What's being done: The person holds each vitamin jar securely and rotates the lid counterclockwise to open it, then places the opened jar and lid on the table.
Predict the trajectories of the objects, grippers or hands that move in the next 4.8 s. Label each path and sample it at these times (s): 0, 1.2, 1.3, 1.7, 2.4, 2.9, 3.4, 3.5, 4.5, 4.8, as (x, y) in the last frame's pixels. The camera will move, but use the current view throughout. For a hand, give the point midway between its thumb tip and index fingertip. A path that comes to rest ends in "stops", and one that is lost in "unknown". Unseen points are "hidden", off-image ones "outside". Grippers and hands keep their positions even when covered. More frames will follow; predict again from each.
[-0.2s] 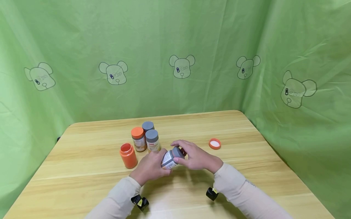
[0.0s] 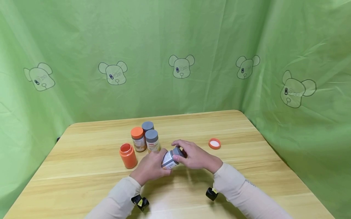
white-labelled vitamin jar with foil seal: (169, 159) (169, 160) (169, 160) (169, 160) (169, 160) (169, 160) (167, 160) (167, 160) (157, 159) (154, 159)
grey lid with orange rim and white liner: (178, 152) (178, 153) (178, 152) (179, 153) (179, 153) (180, 153) (184, 148) (185, 147) (199, 145) (203, 146)
left hand: (178, 162) (178, 162) (178, 162) (178, 163) (179, 163) (178, 163) (176, 162) (175, 162) (169, 159) (166, 156)
right hand: (180, 150) (181, 151) (181, 151) (181, 152) (182, 152) (183, 151) (186, 148) (187, 147) (201, 146) (206, 146)

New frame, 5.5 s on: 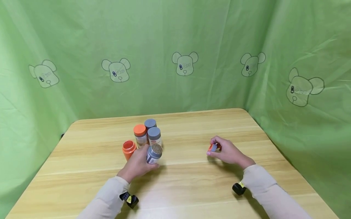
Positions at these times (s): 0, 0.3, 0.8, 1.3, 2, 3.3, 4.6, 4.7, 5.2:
white-labelled vitamin jar with foil seal: (154, 156) (153, 155) (153, 155) (150, 153) (149, 153) (143, 149) (140, 149) stops
grey lid with orange rim and white liner: (213, 148) (213, 151) (217, 154) (217, 153) (218, 149) stops
open orange jar: (129, 150) (129, 150) (129, 150) (129, 150) (128, 147) (122, 146) (125, 151) stops
left hand: (165, 156) (165, 155) (164, 154) (161, 152) (159, 148) (154, 143) (171, 148) (172, 152) (172, 156)
right hand: (217, 149) (222, 153) (227, 157) (228, 155) (228, 153) (227, 149) (184, 135) (180, 135) (168, 134)

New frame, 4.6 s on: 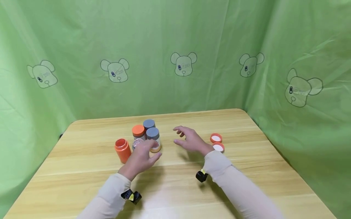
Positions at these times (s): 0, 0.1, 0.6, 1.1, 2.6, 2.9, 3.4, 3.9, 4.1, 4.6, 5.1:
grey vitamin jar with white and red label: (155, 142) (155, 142) (155, 142) (154, 143) (173, 152) (170, 156) stops
grey lid with orange rim and white liner: (152, 133) (152, 133) (152, 133) (153, 134) (174, 140) (176, 143) (174, 145) (174, 147) stops
left hand: (169, 149) (170, 153) (171, 157) (169, 162) (170, 155) (173, 151) (180, 154) (181, 158) stops
right hand: (182, 135) (179, 135) (167, 134) (162, 137) (178, 140) (180, 143) (178, 146) stops

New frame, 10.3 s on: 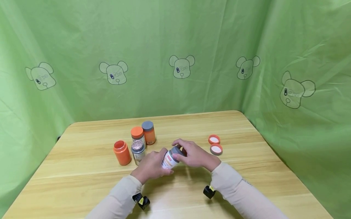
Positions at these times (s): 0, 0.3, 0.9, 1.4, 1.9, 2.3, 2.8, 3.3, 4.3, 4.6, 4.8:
grey vitamin jar with white and red label: (169, 161) (170, 160) (170, 160) (170, 160) (170, 159) (169, 159) (169, 159) (169, 160) (151, 162) (145, 163) (141, 165)
grey lid with orange rim and white liner: (176, 152) (177, 152) (177, 152) (177, 151) (177, 151) (177, 151) (178, 151) (180, 150) (208, 154) (216, 157) (218, 158)
left hand: (179, 163) (179, 163) (179, 163) (179, 163) (179, 163) (179, 163) (179, 163) (178, 163) (163, 164) (158, 164) (155, 166)
right hand: (180, 150) (181, 151) (182, 150) (181, 150) (181, 149) (182, 150) (182, 150) (185, 148) (218, 156) (226, 161) (229, 162)

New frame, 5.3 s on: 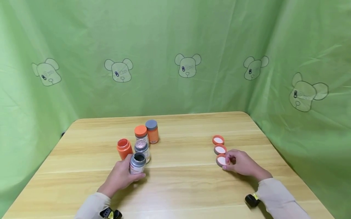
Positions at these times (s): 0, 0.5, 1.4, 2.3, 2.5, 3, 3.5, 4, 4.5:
grey lid with orange rim and white liner: (220, 150) (220, 145) (218, 140) stops
grey lid with orange rim and white liner: (222, 161) (222, 155) (221, 149) stops
orange jar with grey lid: (152, 132) (152, 132) (152, 132) (152, 132) (152, 132) (152, 132) (152, 132) (156, 131) (160, 134)
orange lid with white liner: (218, 141) (217, 136) (216, 132) stops
left hand: (151, 166) (147, 164) (147, 162) (141, 153) (154, 158) (168, 168) stops
right hand: (232, 164) (231, 159) (230, 153) (220, 139) (207, 137) (179, 132) (163, 129) (164, 127) (168, 127)

